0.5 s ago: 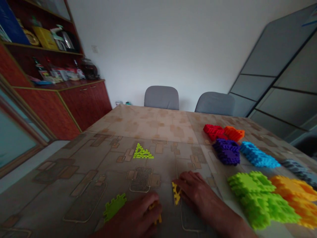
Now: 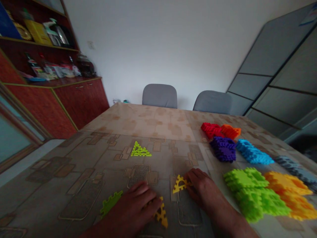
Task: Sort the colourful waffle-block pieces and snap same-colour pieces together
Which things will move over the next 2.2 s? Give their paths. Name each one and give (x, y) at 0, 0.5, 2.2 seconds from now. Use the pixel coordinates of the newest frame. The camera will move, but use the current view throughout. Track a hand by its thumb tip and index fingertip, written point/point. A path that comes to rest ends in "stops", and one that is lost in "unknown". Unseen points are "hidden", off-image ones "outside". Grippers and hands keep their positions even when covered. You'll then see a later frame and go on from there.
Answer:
small yellow triangle piece: (180, 184) (162, 198) (169, 181)
long yellow triangle piece: (161, 213) (158, 205) (168, 183)
left hand: (158, 209)/(164, 206) (139, 183)/(148, 173) (146, 199)/(154, 189)
right hand: (191, 185)/(185, 184) (174, 205)/(167, 201) (171, 193)/(167, 169)

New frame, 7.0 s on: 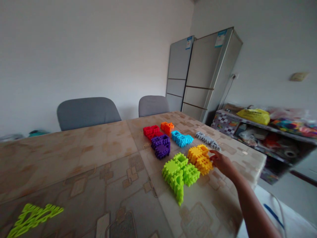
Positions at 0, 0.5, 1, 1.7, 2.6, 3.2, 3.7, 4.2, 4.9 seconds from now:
green triangle piece: (26, 219) (26, 219) (26, 219) (26, 219) outside (34, 228) outside (42, 233) outside
green triangle piece: (46, 214) (46, 214) (46, 214) (46, 214) (46, 214) (46, 214) (46, 214) (73, 223) (98, 208)
right hand: (213, 159)/(208, 153) (215, 149)/(212, 143) (125, 214)/(109, 219) outside outside outside outside (74, 237)/(69, 225) (100, 203)/(93, 188)

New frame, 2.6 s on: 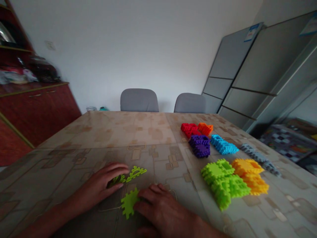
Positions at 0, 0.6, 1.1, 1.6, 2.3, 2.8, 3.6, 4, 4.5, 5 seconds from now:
green square waffle piece: (131, 202) (141, 213) stops
green triangle piece: (118, 179) (115, 169) (117, 177) (118, 174) (124, 182) (127, 184) (128, 177) (126, 179) (130, 184) (128, 185)
green triangle piece: (136, 173) (136, 173) (136, 173) (132, 177) (147, 175) (148, 171) (146, 180) (148, 176) (132, 179) (129, 181)
left hand: (121, 180)/(129, 171) (117, 168)/(124, 160) (121, 168)/(128, 158) (115, 178)/(122, 172) (118, 175)/(127, 168) (120, 183)/(133, 168) (119, 182)/(131, 168) (122, 184)/(132, 172) (118, 173)/(125, 163) (120, 187)/(130, 168)
right hand: outside/(136, 214) (150, 202)/(147, 200) (151, 197)/(145, 196) (135, 186)/(132, 177) (150, 172)/(146, 159) (153, 177)/(144, 161) (149, 175)/(140, 180) (154, 174)/(149, 174) (142, 180)/(136, 178) (136, 181)/(133, 178)

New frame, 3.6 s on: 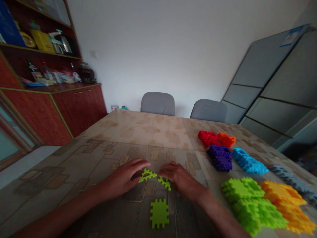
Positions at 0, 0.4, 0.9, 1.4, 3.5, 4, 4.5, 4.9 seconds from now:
green triangle piece: (147, 175) (146, 176) (150, 182) (147, 183) (163, 187) (235, 201) (251, 207) (253, 215)
green triangle piece: (164, 182) (165, 178) (152, 178) (149, 179) (163, 183) (235, 197) (251, 203) (253, 211)
left hand: (140, 178)/(151, 167) (142, 180)/(151, 171) (139, 169)/(145, 161) (141, 182)/(149, 167) (155, 183)/(168, 188) (225, 196)/(242, 202) (244, 201)/(258, 207) (248, 210)/(262, 217)
right hand: (167, 177)/(159, 181) (171, 177)/(166, 176) (160, 180)/(155, 178) (155, 180)/(152, 177) (259, 186)/(249, 173) (285, 184)/(279, 176) (290, 184)/(285, 179) (288, 184)/(283, 178)

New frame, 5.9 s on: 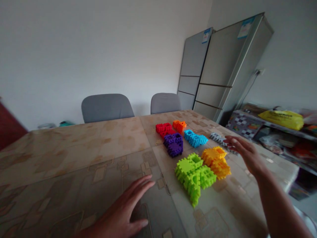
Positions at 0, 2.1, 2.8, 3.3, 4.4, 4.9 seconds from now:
pile of green waffle pieces: (195, 176) (71, 221) (50, 229) (56, 221) (62, 218) (62, 218)
pile of yellow waffle pieces: (215, 160) (106, 193) (85, 203) stops
pile of purple waffle pieces: (174, 144) (174, 144) (174, 144) (165, 146) (152, 144) (152, 144)
pile of light blue waffle pieces: (195, 139) (195, 139) (194, 139) (178, 145) (112, 191) (112, 191)
left hand: (137, 221)/(152, 185) (59, 218)/(59, 210) (21, 231)/(43, 205) (39, 205)/(55, 193) (64, 165)/(74, 154) (136, 141)/(138, 134)
right hand: (232, 140)/(225, 139) (110, 165)/(106, 165) (197, 129)/(198, 129) (175, 140)/(176, 141) (175, 117)/(176, 115) unknown

